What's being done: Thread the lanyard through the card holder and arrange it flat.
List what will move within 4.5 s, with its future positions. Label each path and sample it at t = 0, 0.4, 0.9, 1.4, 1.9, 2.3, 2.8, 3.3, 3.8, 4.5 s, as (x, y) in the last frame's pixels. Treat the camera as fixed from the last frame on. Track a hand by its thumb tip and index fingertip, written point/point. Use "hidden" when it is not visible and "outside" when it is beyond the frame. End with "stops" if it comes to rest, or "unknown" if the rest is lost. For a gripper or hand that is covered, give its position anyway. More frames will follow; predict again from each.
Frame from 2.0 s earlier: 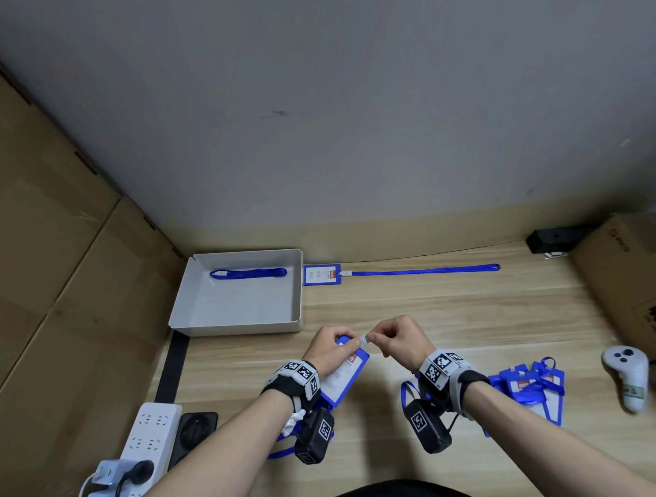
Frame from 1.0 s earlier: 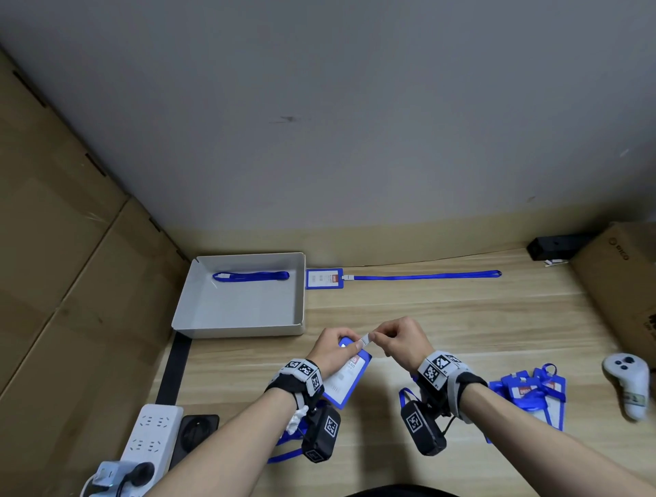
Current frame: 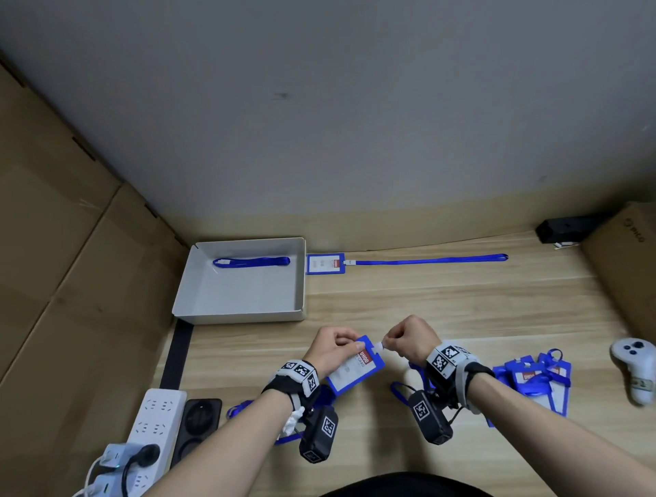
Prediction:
blue card holder: (354, 367) (355, 373) (366, 377) (354, 377) stops
blue lanyard with white clip: (404, 387) (403, 389) (412, 388) (413, 383) (411, 383) (371, 307) (344, 274) (378, 334) (365, 340) (295, 282)
left hand: (362, 345)/(359, 342) (360, 350)/(360, 347) (373, 353)/(376, 351) (380, 328)/(384, 336) (368, 315)/(368, 329) (331, 298)/(333, 307) (294, 271)/(298, 282) (350, 335)/(351, 338) (341, 348)/(337, 345) (255, 287)/(255, 288)
right hand: (386, 342)/(386, 351) (397, 344)/(394, 352) (403, 349)/(400, 357) (398, 330)/(397, 337) (382, 320)/(383, 328) (366, 309)/(381, 320) (342, 273)/(357, 277) (402, 330)/(409, 342) (390, 330)/(390, 334) (339, 283)/(338, 289)

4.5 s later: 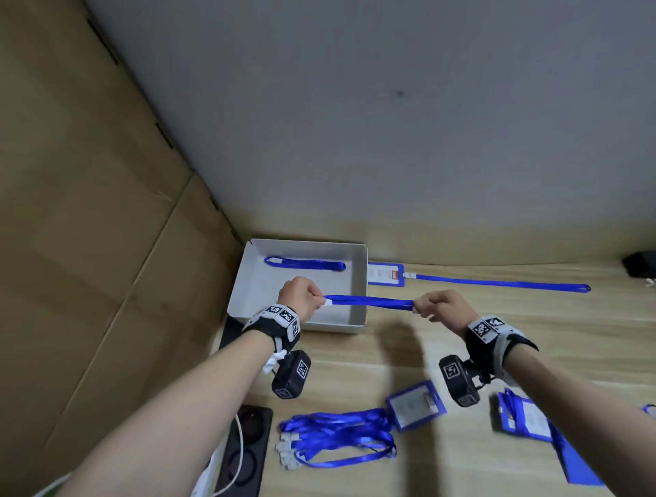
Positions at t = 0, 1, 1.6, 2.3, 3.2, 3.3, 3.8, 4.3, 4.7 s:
blue lanyard with white clip: (369, 301) (316, 268) (319, 270) (308, 267) stops
blue lanyard with white clip: hidden hidden hidden hidden (317, 426) (313, 422) (355, 357) (437, 327) (480, 341)
left hand: (323, 300)/(322, 301) (269, 256)/(273, 262) (305, 269)/(311, 262) (312, 431)/(316, 437) (293, 428)/(300, 427) (294, 415)/(301, 419) (317, 343)/(319, 346) (353, 339)/(356, 340) (379, 354)/(387, 357)
right hand: (417, 307)/(417, 315) (341, 258)/(341, 260) (380, 293)/(370, 293) (350, 445)/(347, 450) (342, 429)/(338, 429) (330, 419)/(328, 413) (357, 358)/(361, 378) (443, 329)/(451, 347) (500, 339)/(501, 346)

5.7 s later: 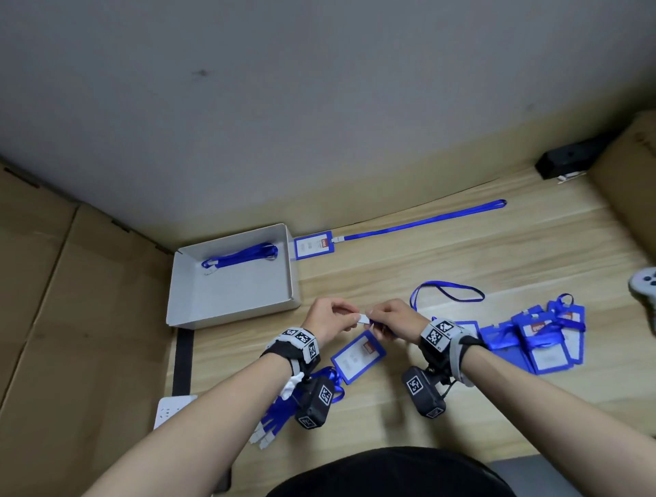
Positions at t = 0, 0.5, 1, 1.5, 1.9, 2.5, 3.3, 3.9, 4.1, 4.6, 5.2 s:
blue card holder: (358, 357) (358, 357) (358, 357) (358, 357) (358, 357) (362, 356) (355, 355) (351, 352) (347, 352) (346, 341) (344, 329)
blue lanyard with white clip: (422, 290) (427, 293) (426, 295) (428, 296) (432, 294) (427, 296) (417, 297) (418, 303) (421, 303) (425, 302) (419, 296)
left hand: (358, 319)/(357, 315) (358, 310)/(356, 303) (356, 315)/(355, 307) (359, 319)/(361, 315) (364, 319)/(366, 311) (365, 342)/(362, 334) (353, 338)/(358, 335) (352, 335)/(356, 332) (349, 335)/(354, 332) (348, 322)/(353, 319) (346, 309)/(351, 306)
right hand: (367, 312)/(371, 329) (367, 305)/(367, 326) (361, 300)/(363, 321) (367, 317)/(365, 323) (368, 320)/(372, 329) (392, 333)/(393, 341) (376, 343)/(381, 351) (370, 343)/(375, 355) (370, 342)/(373, 353) (381, 339)/(370, 337) (372, 322)/(368, 326)

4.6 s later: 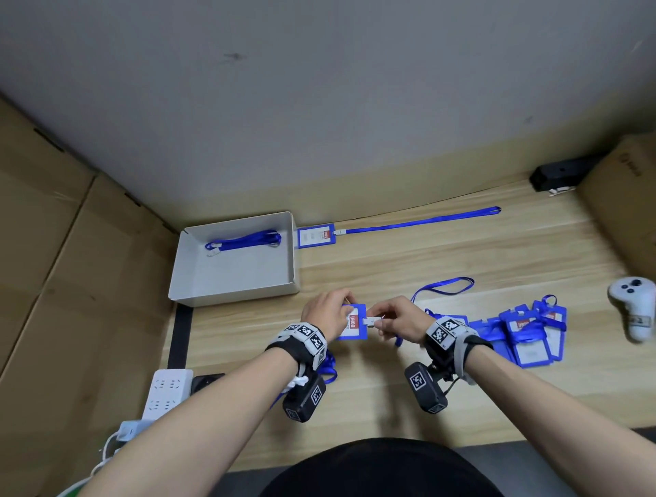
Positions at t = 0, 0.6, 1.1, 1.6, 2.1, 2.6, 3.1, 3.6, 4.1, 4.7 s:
blue card holder: (344, 323) (344, 310) (336, 278) (323, 253) stops
blue lanyard with white clip: (422, 290) (417, 285) (425, 273) (400, 294) (386, 264) (374, 246) (416, 242) (416, 242) (416, 243) (433, 241)
left hand: (348, 304)/(353, 302) (347, 293)/(352, 290) (335, 266)/(337, 261) (327, 268)/(326, 258) (334, 273)/(325, 255) stops
right hand: (378, 323)/(368, 320) (370, 307)/(366, 310) (353, 278)/(360, 277) (336, 251)/(342, 257) (354, 246)/(352, 249) (374, 244)/(373, 248) (423, 239)/(423, 245) (418, 230)/(420, 230) (348, 252)/(354, 251) (376, 247)/(376, 251)

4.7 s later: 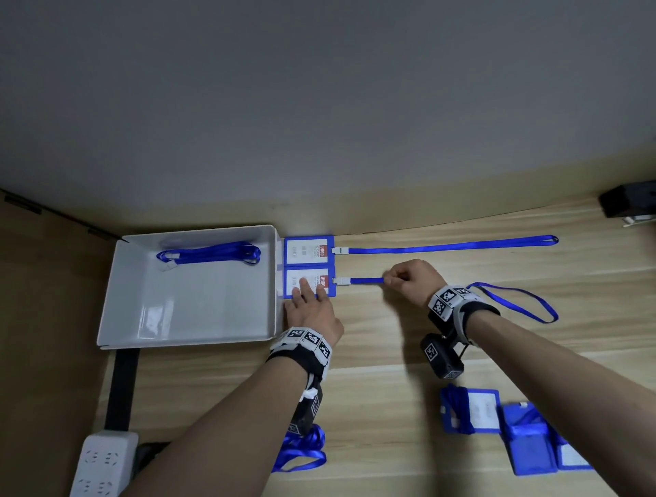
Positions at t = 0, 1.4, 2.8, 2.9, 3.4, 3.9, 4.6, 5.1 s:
blue lanyard with white clip: (466, 288) (400, 279) (425, 280) (439, 281) (442, 280) (456, 282) (447, 281) (452, 289)
left hand: (331, 319)/(317, 284) (394, 311)/(393, 274) (400, 305)/(390, 276) (400, 305)/(390, 276) (399, 305)/(389, 277) (469, 310)/(461, 274) (469, 316)/(460, 278) (471, 308)/(474, 291)
right hand: (387, 281)/(387, 288) (406, 280)/(418, 288) (433, 275)/(443, 285) (455, 279)/(462, 285) (493, 282)/(500, 289) (493, 283)/(503, 290) (560, 280)/(555, 278) (555, 301)/(548, 294)

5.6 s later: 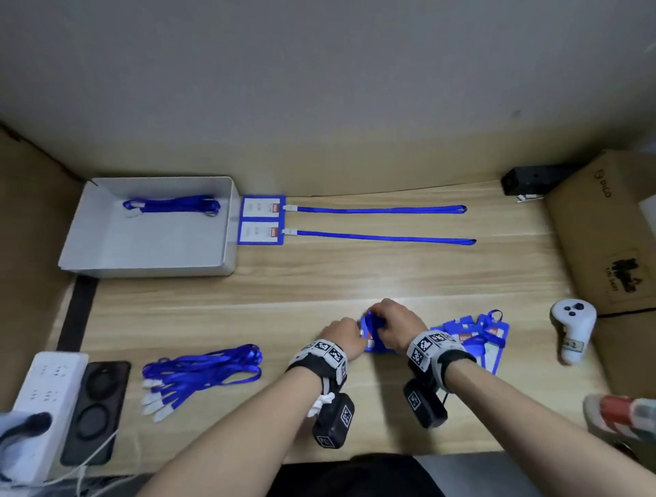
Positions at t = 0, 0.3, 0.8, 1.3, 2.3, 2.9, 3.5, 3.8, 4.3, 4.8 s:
blue card holder: (381, 334) (367, 351) (305, 356) (309, 361) (313, 327) (316, 313) (308, 309) (288, 317) (280, 360) (254, 359)
blue lanyard with white clip: (371, 330) (355, 346) (311, 346) (315, 349) (323, 319) (325, 306) (317, 307) (308, 309) (356, 328) (336, 327)
left hand: (357, 340)/(355, 341) (333, 352)/(339, 359) (288, 357)/(294, 346) (299, 340)/(300, 341) (293, 313)/(293, 314) (291, 296)/(288, 302) (297, 298)/(297, 311) (279, 306)/(282, 308) (276, 352)/(277, 353) (247, 350)/(247, 353)
right hand: (386, 330)/(366, 320) (365, 339)/(357, 330) (318, 352)/(319, 346) (323, 338)/(315, 344) (341, 312)/(330, 316) (343, 297)/(331, 299) (331, 291)/(318, 292) (319, 303)/(321, 301) (364, 340)/(359, 324) (294, 358)/(294, 366)

